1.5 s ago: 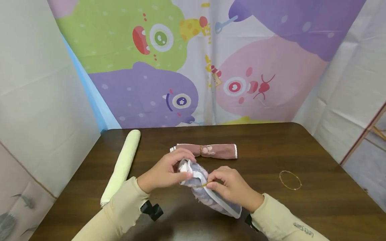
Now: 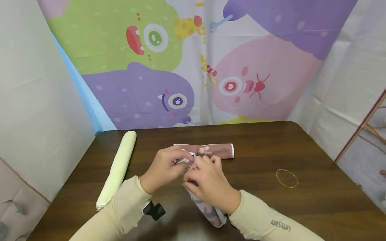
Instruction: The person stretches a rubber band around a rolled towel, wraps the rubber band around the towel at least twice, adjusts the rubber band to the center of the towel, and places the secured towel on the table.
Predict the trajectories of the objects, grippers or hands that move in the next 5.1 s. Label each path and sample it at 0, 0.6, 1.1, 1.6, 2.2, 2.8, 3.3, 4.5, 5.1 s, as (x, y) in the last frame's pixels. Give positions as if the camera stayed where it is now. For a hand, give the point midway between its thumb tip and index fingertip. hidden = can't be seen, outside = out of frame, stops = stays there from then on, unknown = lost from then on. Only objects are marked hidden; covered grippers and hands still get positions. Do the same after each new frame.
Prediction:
purple towel with pink pattern: (204, 204) (194, 189) (197, 192) (204, 182) (195, 190) (196, 198) (196, 195) (204, 192) (195, 185)
yellow rubber band: (193, 179) (192, 185) (196, 195) (205, 180) (193, 185) (192, 195) (195, 198) (207, 193) (198, 184)
left hand: (187, 159) (173, 154) (174, 155) (178, 170) (184, 161) (186, 161) (176, 153) (177, 175) (168, 172)
right hand: (185, 182) (196, 191) (202, 198) (209, 177) (194, 180) (195, 193) (201, 200) (208, 187) (218, 193)

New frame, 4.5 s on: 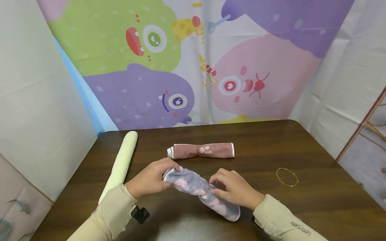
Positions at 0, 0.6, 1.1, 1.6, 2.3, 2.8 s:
purple towel with pink pattern: (203, 191) (195, 183) (196, 178) (195, 170) (197, 162) (197, 162)
yellow rubber band: (206, 192) (198, 183) (198, 178) (196, 170) (197, 161) (197, 162)
left hand: (177, 174) (168, 172) (169, 170) (169, 166) (171, 161) (172, 161)
right hand: (207, 186) (218, 192) (222, 182) (221, 171) (220, 160) (218, 159)

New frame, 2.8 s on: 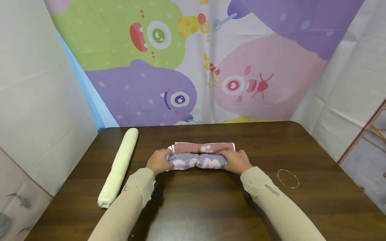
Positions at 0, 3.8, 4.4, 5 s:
pale yellow towel: (119, 167) (146, 172) (155, 163) (171, 168)
yellow rubber band: (288, 179) hidden (240, 147) (214, 136)
left hand: (172, 159) (155, 150) (163, 145) (178, 148)

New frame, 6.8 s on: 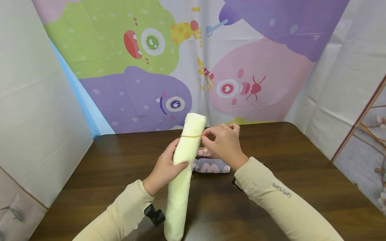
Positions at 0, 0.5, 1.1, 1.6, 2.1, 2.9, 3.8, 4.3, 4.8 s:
pale yellow towel: (182, 176) (181, 179) (182, 178) (181, 178) (181, 179) (184, 181) (187, 185) (189, 186) (192, 186)
yellow rubber band: (192, 136) (196, 135) (196, 133) (193, 138) (195, 140) (204, 139) (205, 143) (197, 153) (195, 144)
left hand: (184, 148) (186, 153) (187, 145) (181, 142) (182, 143) (187, 144) (191, 147) (193, 142) (187, 140)
right hand: (202, 136) (204, 132) (204, 132) (205, 149) (212, 152) (223, 133) (205, 152) (195, 170) (210, 148)

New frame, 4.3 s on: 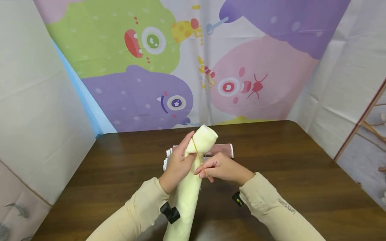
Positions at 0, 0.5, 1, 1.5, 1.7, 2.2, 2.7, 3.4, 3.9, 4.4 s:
pale yellow towel: (189, 185) (192, 184) (190, 187) (184, 190) (183, 193) (180, 199) (182, 198) (185, 197) stops
yellow rubber band: (197, 151) (195, 143) (202, 149) (205, 158) (208, 167) (211, 166) (210, 162) (209, 161) (204, 156) (204, 164)
left hand: (194, 141) (188, 139) (195, 149) (199, 159) (200, 164) (205, 173) (201, 163) (197, 162) (199, 158) (200, 160)
right hand: (196, 169) (210, 146) (205, 151) (205, 151) (207, 156) (205, 169) (205, 162) (204, 162) (197, 158) (201, 163)

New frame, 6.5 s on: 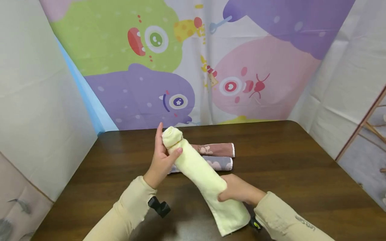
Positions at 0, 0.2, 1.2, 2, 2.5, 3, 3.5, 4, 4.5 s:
pale yellow towel: (205, 179) (211, 180) (217, 190) (228, 195) (226, 197) (210, 195) (200, 194) (204, 193) (199, 194)
yellow rubber band: (176, 143) (178, 154) (187, 185) (188, 193) (190, 194) (198, 195) (208, 195) (207, 190) (200, 193)
left hand: (170, 135) (176, 147) (181, 185) (185, 183) (186, 182) (175, 174) (157, 170) (163, 175) (162, 176)
right hand: (216, 192) (228, 190) (237, 189) (190, 188) (191, 188) (201, 193) (215, 198) (210, 195) (205, 187)

